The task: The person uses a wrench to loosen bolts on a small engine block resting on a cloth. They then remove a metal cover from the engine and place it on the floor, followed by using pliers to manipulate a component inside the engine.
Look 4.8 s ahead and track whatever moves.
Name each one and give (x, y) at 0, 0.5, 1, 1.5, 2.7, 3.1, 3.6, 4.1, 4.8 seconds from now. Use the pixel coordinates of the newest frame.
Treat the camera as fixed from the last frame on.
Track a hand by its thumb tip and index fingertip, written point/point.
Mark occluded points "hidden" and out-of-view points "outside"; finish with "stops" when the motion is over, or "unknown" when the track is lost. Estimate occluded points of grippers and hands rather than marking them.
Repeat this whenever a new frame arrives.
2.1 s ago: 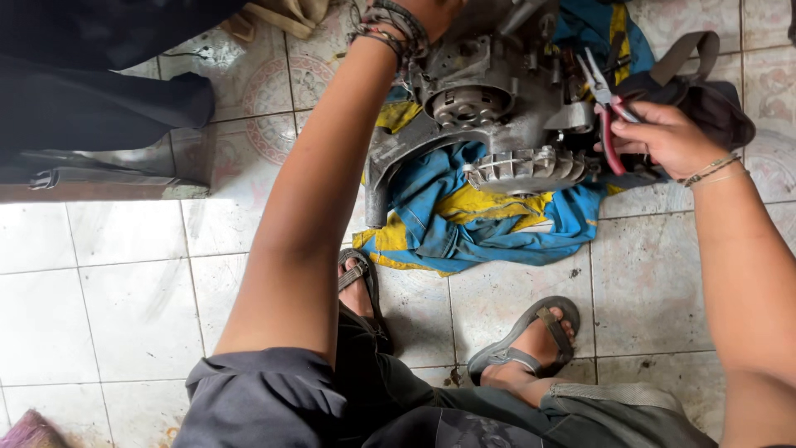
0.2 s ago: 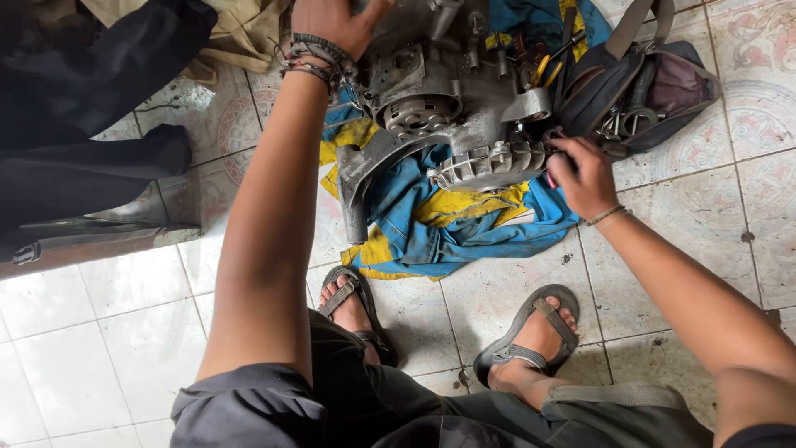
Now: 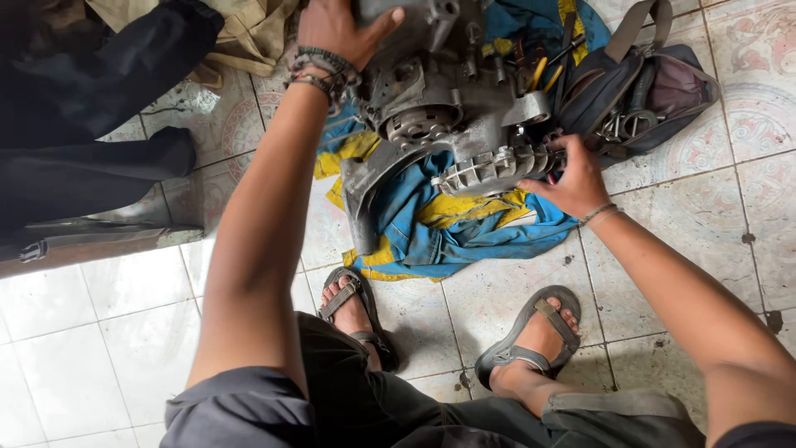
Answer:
grey metal engine block: (442, 106) (454, 130) (461, 154) (459, 145) (435, 120) (424, 111) (411, 98) (420, 110) (440, 102)
red-handled pliers: (559, 155) (576, 142) stops
left hand: (392, 15)/outside (456, 59)/(396, 42) (453, 78)/(395, 61) (426, 68)/(379, 62) unknown
right hand: (522, 183)/(553, 144) (526, 216)/(545, 178) (528, 246)/(559, 208) (530, 231)/(556, 192) (525, 188)/(549, 175) (492, 141)/(534, 143) (463, 98)/(512, 103) (473, 80)/(520, 102) (527, 99)/(527, 107)

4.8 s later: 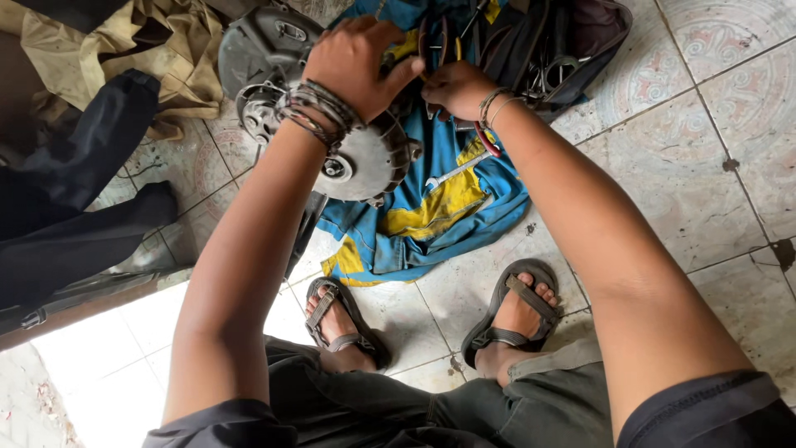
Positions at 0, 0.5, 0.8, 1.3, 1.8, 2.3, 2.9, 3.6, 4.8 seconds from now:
grey metal engine block: (321, 124) (326, 108) (323, 108) (321, 98) stops
dark zippered tool bag: (560, 50) (560, 50) (560, 50) (560, 50) (547, 59) (547, 53) (552, 59) (549, 63) (556, 52)
left hand: (424, 59)/(399, 45) (414, 65)/(395, 47) (414, 59)/(395, 43) (415, 56)/(406, 52) (423, 76)/(426, 53) (423, 52)/(424, 30) (421, 45)/(422, 28) (494, 113)/(503, 93) (509, 111)/(514, 95)
right hand: (424, 92)/(429, 99) (465, 91)/(471, 101) (470, 120)/(479, 110) (450, 118)/(454, 118) (500, 110)/(487, 91) (507, 124)/(502, 125) (545, 113)/(547, 102) (561, 90)/(565, 78) (556, 42)/(554, 34)

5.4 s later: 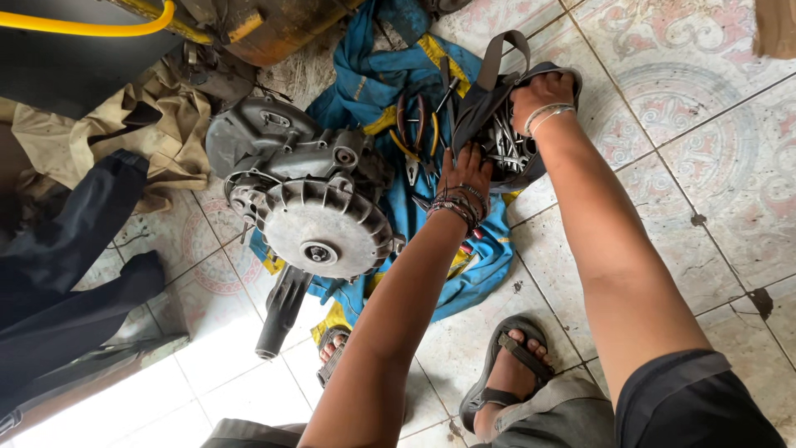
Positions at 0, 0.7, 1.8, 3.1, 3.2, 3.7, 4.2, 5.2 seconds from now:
open-ended steel wrench: hidden hidden (488, 92) (413, 209) (416, 211) (406, 208) (406, 207) (415, 193)
left hand: (484, 187)/(489, 161) (496, 208)/(489, 162) (457, 97)/(459, 118) (334, 170)/(314, 181) (336, 174)/(312, 183) (305, 160)/(281, 174) (307, 167)/(287, 179) (316, 165)/(311, 162)
right hand: (520, 118)/(516, 102) (521, 128)/(521, 124) (534, 101)/(543, 84) (416, 219)/(412, 222) (425, 225)/(421, 225) (413, 216)/(415, 221) (406, 217)/(409, 222) (424, 196)/(419, 192)

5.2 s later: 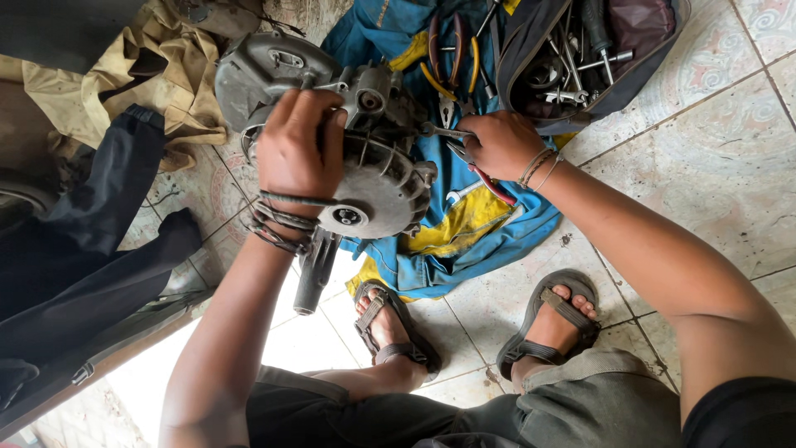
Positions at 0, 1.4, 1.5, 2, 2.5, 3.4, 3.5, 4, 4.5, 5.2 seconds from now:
open-ended steel wrench: (455, 134) (444, 140) (443, 137) (442, 136) (438, 118) (437, 150) (437, 151) (444, 154) (444, 136) (459, 122)
left hand: (344, 110)/(338, 106) (386, 120)/(359, 126) stops
right hand: (466, 138)/(460, 133) (451, 145)/(448, 146) (451, 145)/(451, 148) (445, 147)/(456, 142) (443, 113)/(464, 115) (444, 166)/(441, 169) (435, 150)/(436, 160) (442, 153)/(438, 159) (447, 142)/(458, 153) (459, 128)/(462, 134)

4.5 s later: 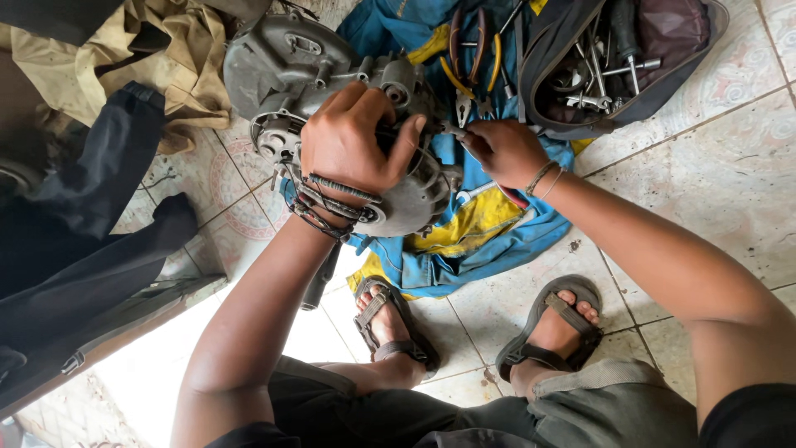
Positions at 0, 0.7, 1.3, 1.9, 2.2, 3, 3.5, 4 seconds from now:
open-ended steel wrench: (463, 134) (479, 121) (461, 144) (465, 118) (469, 129) (462, 138) (472, 115) (458, 146)
right hand: (465, 141)/(475, 153) (479, 127)/(481, 133) (462, 148)/(467, 159) (472, 112)/(481, 123) (473, 131)/(467, 132) (464, 140)/(459, 140) (474, 117)/(467, 116) (456, 149)/(451, 145)

